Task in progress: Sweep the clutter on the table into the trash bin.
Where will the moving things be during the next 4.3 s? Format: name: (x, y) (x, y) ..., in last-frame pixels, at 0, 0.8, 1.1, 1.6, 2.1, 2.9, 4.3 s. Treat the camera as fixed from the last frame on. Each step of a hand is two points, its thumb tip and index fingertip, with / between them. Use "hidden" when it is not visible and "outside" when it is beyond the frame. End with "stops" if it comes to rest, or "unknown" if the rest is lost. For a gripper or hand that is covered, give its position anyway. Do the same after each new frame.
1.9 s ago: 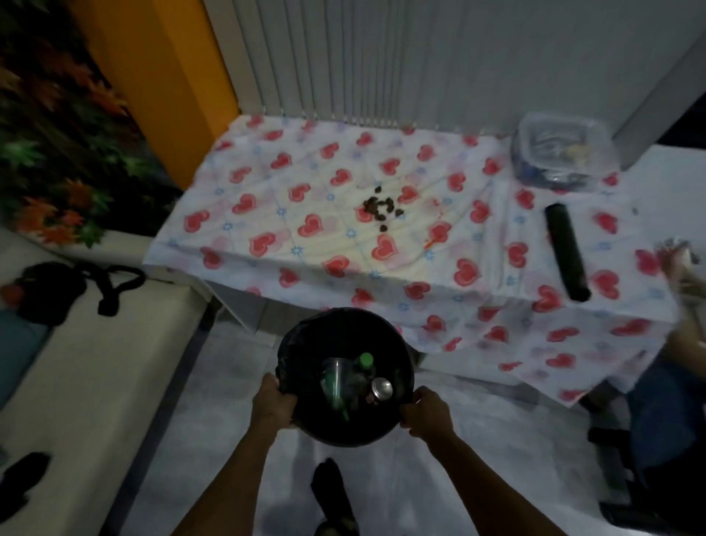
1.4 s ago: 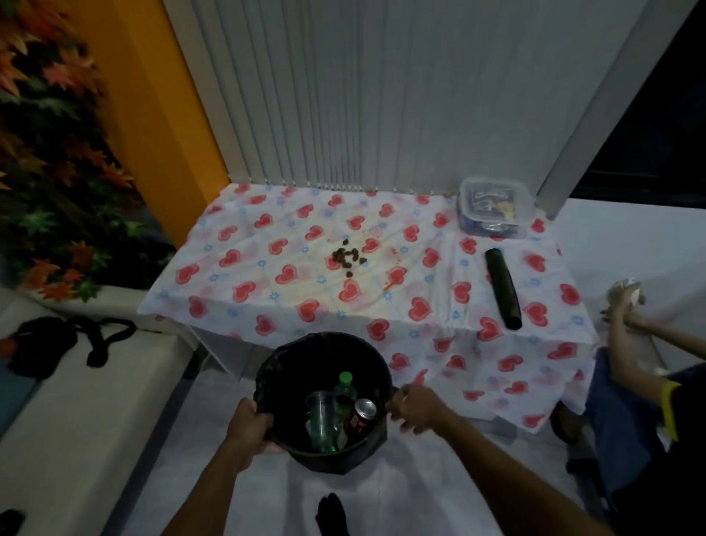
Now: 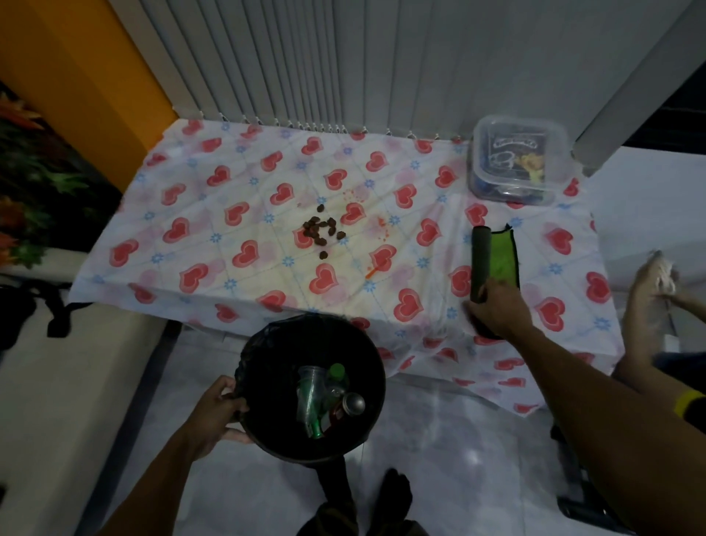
black round trash bin: (311, 388) (310, 389) (310, 389) (310, 389) (308, 390) (288, 392) (288, 359)
green and dark grey rag: (494, 271) (480, 290) (479, 290) (447, 280) (430, 275) (386, 180) (318, 250)
left hand: (245, 411)/(241, 400) (243, 408)/(241, 396) (242, 409)/(240, 398) (240, 410)/(239, 397) (238, 406)/(238, 394) (216, 406)/(218, 391) (227, 355)/(225, 345)
right hand: (466, 300)/(484, 304) (450, 284)/(460, 286) (431, 294)/(449, 298) (446, 251)/(455, 246) (450, 282)/(476, 264) (406, 148)/(409, 153) (304, 268)/(301, 258)

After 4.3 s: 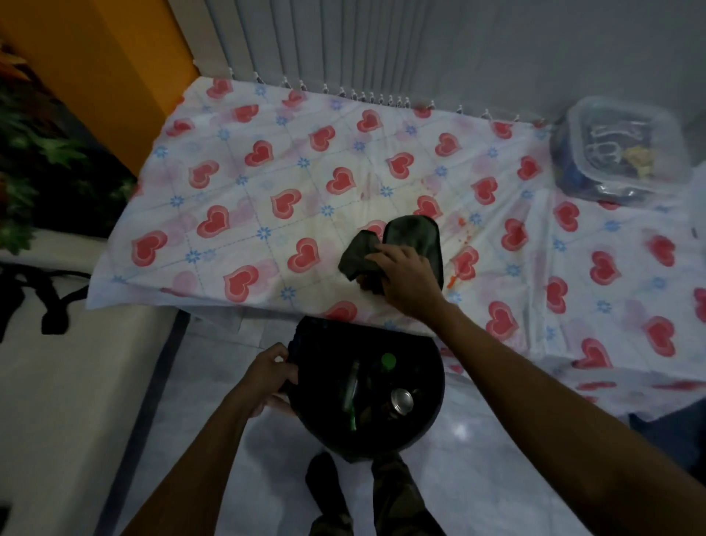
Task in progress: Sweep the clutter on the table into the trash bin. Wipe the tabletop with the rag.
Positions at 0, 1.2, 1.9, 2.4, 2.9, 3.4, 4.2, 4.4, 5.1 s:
black round trash bin: (366, 387) (359, 407) (348, 406) (346, 390) (347, 389) (345, 399) stops
green and dark grey rag: (394, 254) (418, 392) (376, 402) (371, 389) (371, 392) (367, 396) (448, 401) (483, 397) (417, 268)
left hand: (293, 382)/(290, 369) (297, 412)/(295, 401) (328, 388)/(312, 380) (329, 378)/(315, 372) (329, 381)/(315, 371) (342, 393)/(324, 372) (393, 381)/(365, 339) (408, 357)/(378, 309) (375, 264)/(365, 236)
right hand: (382, 277)/(373, 262) (434, 385)/(424, 386) (391, 395)/(384, 398) (385, 381)/(379, 383) (383, 384)/(380, 385) (372, 397)/(375, 381) (476, 391)/(472, 379) (514, 368)/(504, 360) (436, 238)/(433, 232)

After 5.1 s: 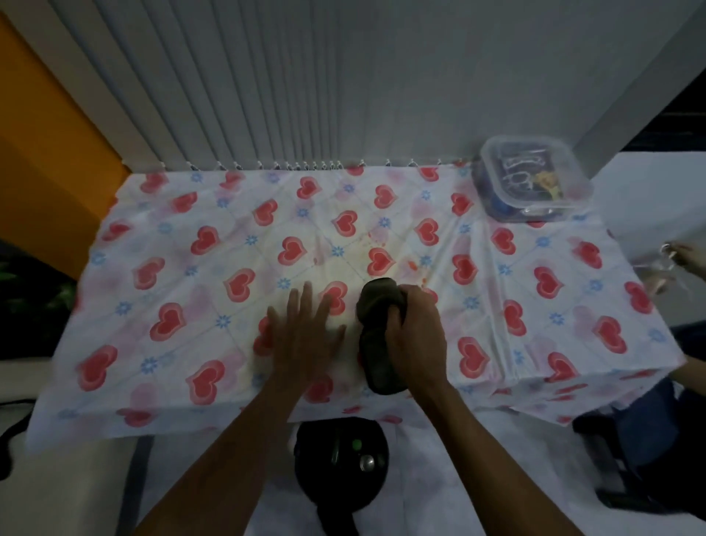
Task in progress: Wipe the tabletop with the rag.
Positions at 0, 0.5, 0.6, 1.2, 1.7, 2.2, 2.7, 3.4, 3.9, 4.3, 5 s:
green and dark grey rag: (381, 334) (363, 328) (364, 327) (428, 308) (526, 323) (603, 404) (505, 319) (343, 250) (429, 254) (489, 308) (536, 388)
left hand: (341, 331)/(325, 303) (333, 345)/(319, 304) (333, 343)/(319, 302) (337, 332)/(321, 303) (338, 332)/(320, 302) (340, 332)/(321, 303) (361, 319)/(348, 284) (360, 296)/(337, 274) (360, 289)/(335, 268) stops
right hand: (392, 302)/(388, 295) (339, 342)/(347, 324) (343, 339)/(347, 319) (423, 310)/(434, 283) (520, 319)/(541, 304) (599, 408)/(612, 397) (520, 321)/(541, 302) (322, 259)/(318, 238) (409, 248)/(419, 231) (471, 295)/(486, 278) (512, 396)/(539, 378)

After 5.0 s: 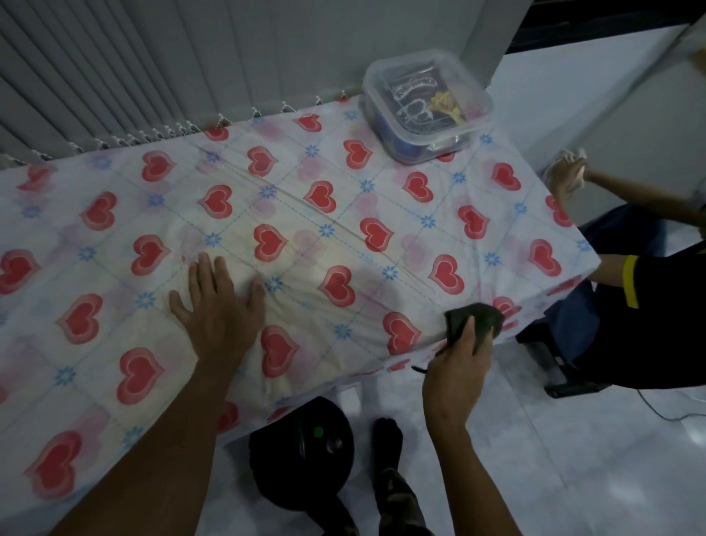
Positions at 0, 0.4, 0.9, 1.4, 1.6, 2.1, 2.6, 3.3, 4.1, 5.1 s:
green and dark grey rag: (468, 334) (292, 252) (289, 218) (410, 264) (437, 306) (409, 389) (304, 345) hidden outside (235, 261)
left hand: (255, 282)/(215, 266) (253, 284)/(222, 261) (259, 293)/(224, 271) (257, 293)/(224, 273) (259, 294)/(225, 274) (261, 298)/(228, 279) (231, 242)/(235, 247) unknown
right hand: (446, 350)/(470, 323) (265, 271)/(278, 234) (276, 233)/(282, 204) (394, 282)/(413, 255) (419, 337)/(441, 298) (412, 387)/(405, 369) (277, 344)/(297, 280) unknown

